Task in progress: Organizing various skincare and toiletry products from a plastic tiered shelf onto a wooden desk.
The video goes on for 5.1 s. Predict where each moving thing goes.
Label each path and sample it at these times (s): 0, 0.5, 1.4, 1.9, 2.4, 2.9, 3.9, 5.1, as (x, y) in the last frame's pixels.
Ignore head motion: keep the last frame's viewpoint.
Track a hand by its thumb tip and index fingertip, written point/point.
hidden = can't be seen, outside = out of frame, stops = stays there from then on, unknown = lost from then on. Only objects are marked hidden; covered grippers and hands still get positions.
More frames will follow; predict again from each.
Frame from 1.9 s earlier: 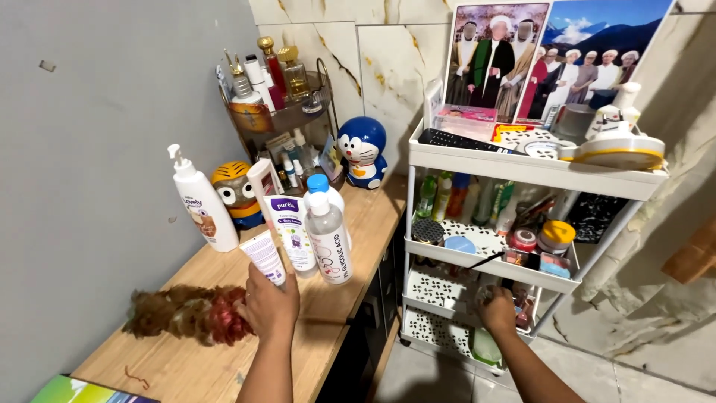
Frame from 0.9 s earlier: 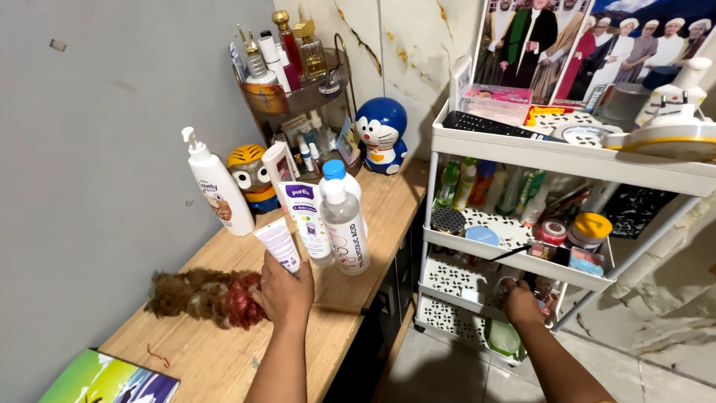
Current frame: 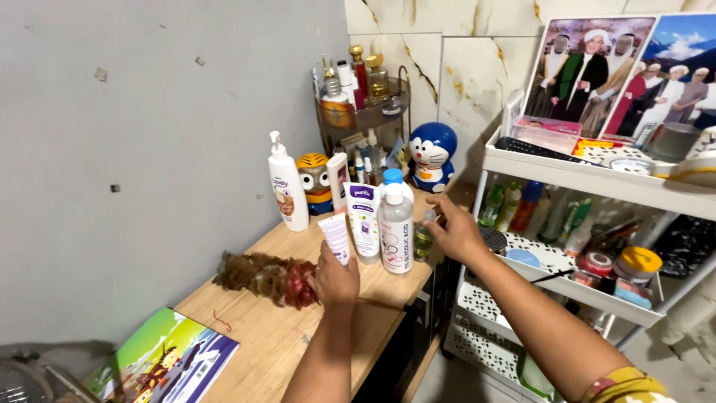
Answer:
small clear greenish bottle: (424, 236) (419, 231) (419, 225) (419, 225) (419, 225) (419, 225) (419, 225) (410, 227)
orange-red spray bottle: hidden hidden hidden hidden hidden (501, 302) (361, 260) (366, 241)
left hand: (354, 259)/(322, 241) (353, 259)/(321, 239) (351, 257)/(321, 243) (352, 257)/(324, 244) (353, 256)/(324, 242) (351, 260)/(323, 244) (344, 248)/(314, 238) (384, 275)/(320, 234)
right hand: (426, 223)/(430, 200) (421, 258)/(426, 244) (514, 292)/(517, 284) (498, 275)/(501, 271) (513, 298)/(508, 286) (515, 319)/(510, 303) (365, 225)/(356, 208) (386, 272)/(406, 220)

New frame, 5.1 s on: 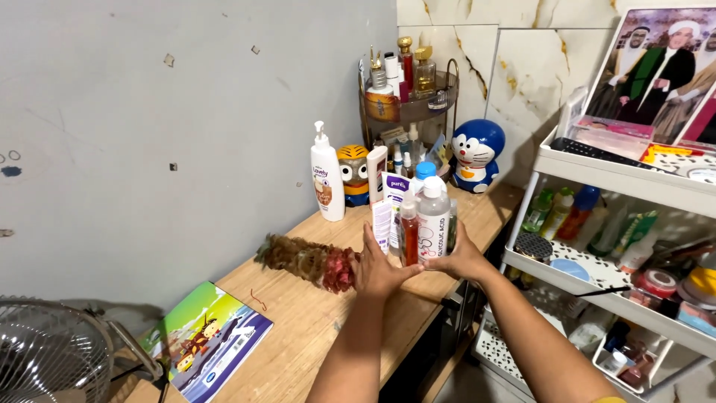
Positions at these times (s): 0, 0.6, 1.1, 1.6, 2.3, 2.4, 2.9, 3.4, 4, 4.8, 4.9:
small white tube with purple label: (381, 226) (384, 233) (386, 230) (378, 252) (392, 246) (393, 246) (392, 239) (390, 237) (396, 233) stops
orange-red spray bottle: (408, 233) (406, 228) (400, 226) (378, 232) (364, 215) stops
clear glycolic acid bottle: (434, 224) (424, 221) (421, 221) (421, 221) (419, 220) (420, 219) (423, 216) (420, 215) stops
left hand: (423, 269)/(361, 223) (416, 267)/(367, 227) (395, 247)/(386, 243) (380, 256)/(370, 247) (395, 257)/(376, 265) (395, 257)/(377, 265) (388, 262)/(371, 255) (371, 238)/(354, 232) (387, 180)/(379, 179) (389, 186)/(374, 192) (387, 189)/(371, 196)
right hand: (425, 266)/(448, 216) (417, 263)/(443, 211) (415, 265)/(444, 212) (415, 265)/(446, 214) (416, 263)/(443, 210) (414, 264)/(444, 210) (422, 256)/(447, 209) (411, 254)/(455, 206) (415, 252)/(455, 207) stops

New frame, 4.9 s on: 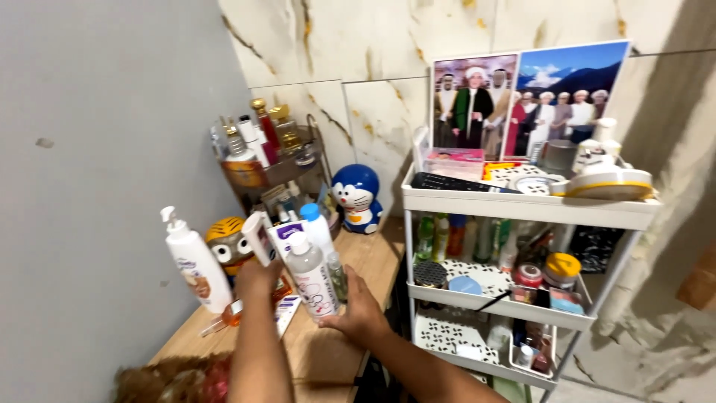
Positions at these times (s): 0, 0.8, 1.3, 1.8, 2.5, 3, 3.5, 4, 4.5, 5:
small white tube with purple label: (285, 313) (285, 313) (285, 313) (285, 313) (285, 313) (274, 327) (280, 302) (277, 302) (289, 304) (300, 297)
orange-red spray bottle: (229, 315) (262, 301) (276, 285) (287, 287) (284, 278) (289, 271) stops
left hand: (280, 257)/(266, 268) (257, 321)/(238, 301) (264, 264)/(256, 259) (274, 261)/(279, 258) (295, 284)/(289, 267) (265, 351)/(260, 353) (298, 319)/(298, 287) (304, 316)/(283, 301) (321, 306)/(267, 293) (302, 300)/(268, 283)
right hand: (320, 326)/(348, 265) (320, 330)/(349, 268) (322, 328)/(349, 268) (322, 329)/(348, 269) (321, 326)/(346, 266) (320, 326)/(346, 267) (319, 330)/(347, 267) (318, 326)/(343, 265) (417, 361)/(430, 326) (495, 337)/(506, 315)

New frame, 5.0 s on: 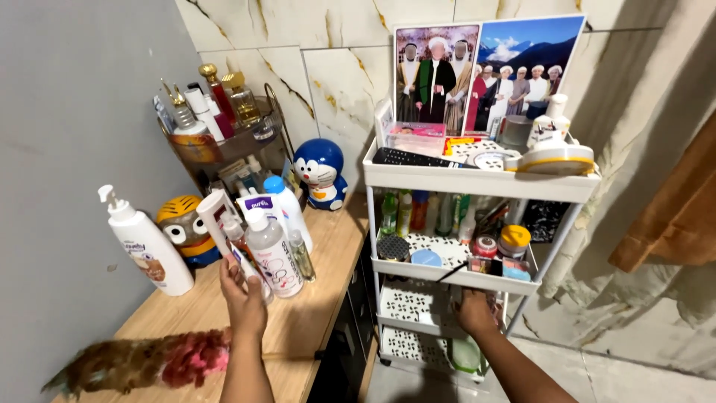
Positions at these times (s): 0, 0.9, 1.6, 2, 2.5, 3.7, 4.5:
small white bottle with red label: hidden hidden (403, 308) (330, 262) (322, 240) (308, 234) (308, 234)
left hand: (259, 274)/(224, 259) (254, 274)/(229, 257) (251, 266)/(232, 256) (246, 268)/(234, 253) (239, 269)/(233, 251) (254, 269)/(233, 256) (252, 266)/(230, 253)
right hand: (452, 302)/(463, 282) (434, 276)/(439, 262) (422, 331)/(422, 308) (331, 255)/(335, 234) (322, 269)/(332, 246) (443, 312)/(456, 288) (442, 315)/(438, 301)

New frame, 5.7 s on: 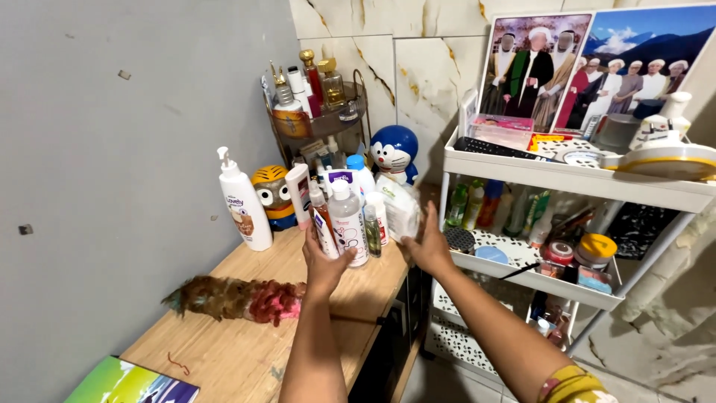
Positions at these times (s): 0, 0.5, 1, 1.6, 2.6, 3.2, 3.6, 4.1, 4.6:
small yellow bottle with purple cap: hidden hidden hidden hidden hidden (435, 271) (335, 297) (255, 302) (283, 284)
small yellow bottle with purple cap: hidden hidden hidden hidden hidden (457, 296) (344, 305) (275, 303) (296, 293)
brown and pink feather duster: (238, 300) (238, 300) (238, 300) (238, 300) (238, 300) (238, 300) (238, 300) (248, 305) (327, 210)
left hand: (353, 243)/(309, 223) (359, 258)/(304, 226) (354, 253)/(303, 225) (351, 241)/(307, 218) (353, 241)/(311, 217) (363, 261)/(329, 225) (369, 301)/(319, 262) (294, 295)/(244, 290) (312, 291)/(279, 272)
right hand: (401, 238)/(432, 197) (442, 294)/(449, 270) (492, 327)/(496, 307) (456, 285)/(464, 260) (472, 293)/(465, 280) (457, 275)/(451, 258) (328, 286)/(321, 271) (363, 323)/(364, 317) (417, 322)/(416, 309)

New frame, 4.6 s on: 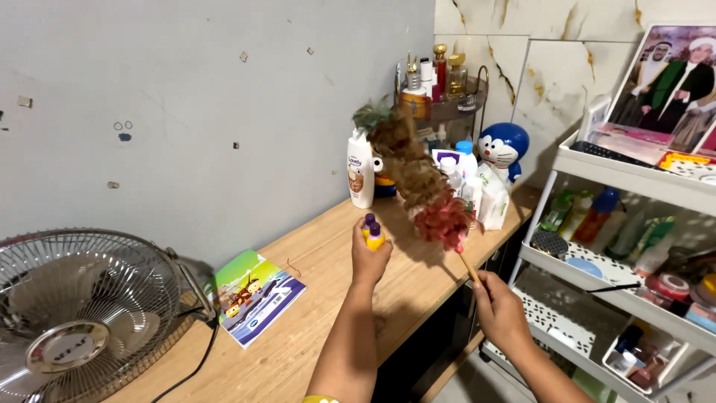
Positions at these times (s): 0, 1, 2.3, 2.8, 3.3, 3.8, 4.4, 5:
small yellow bottle with purple cap: (376, 240) hidden (418, 243) (412, 237) (405, 232) (410, 235) stops
brown and pink feather duster: (416, 179) (437, 258) (443, 277) (463, 245) (463, 245) (461, 248) (387, 265) (570, 338)
left hand: (389, 240)/(366, 219) (391, 228)/(417, 225) (434, 234)/(404, 217) (427, 238)/(405, 221) (422, 239)/(383, 227) (373, 236)/(364, 241) (342, 231)/(364, 222) (358, 230)/(363, 228)
right hand: (476, 285)/(477, 276) (500, 349)/(500, 338) (512, 351)/(513, 338) (539, 335)/(540, 322) (531, 341)/(533, 327) (525, 342)/(527, 329) (474, 349)/(458, 317) outside

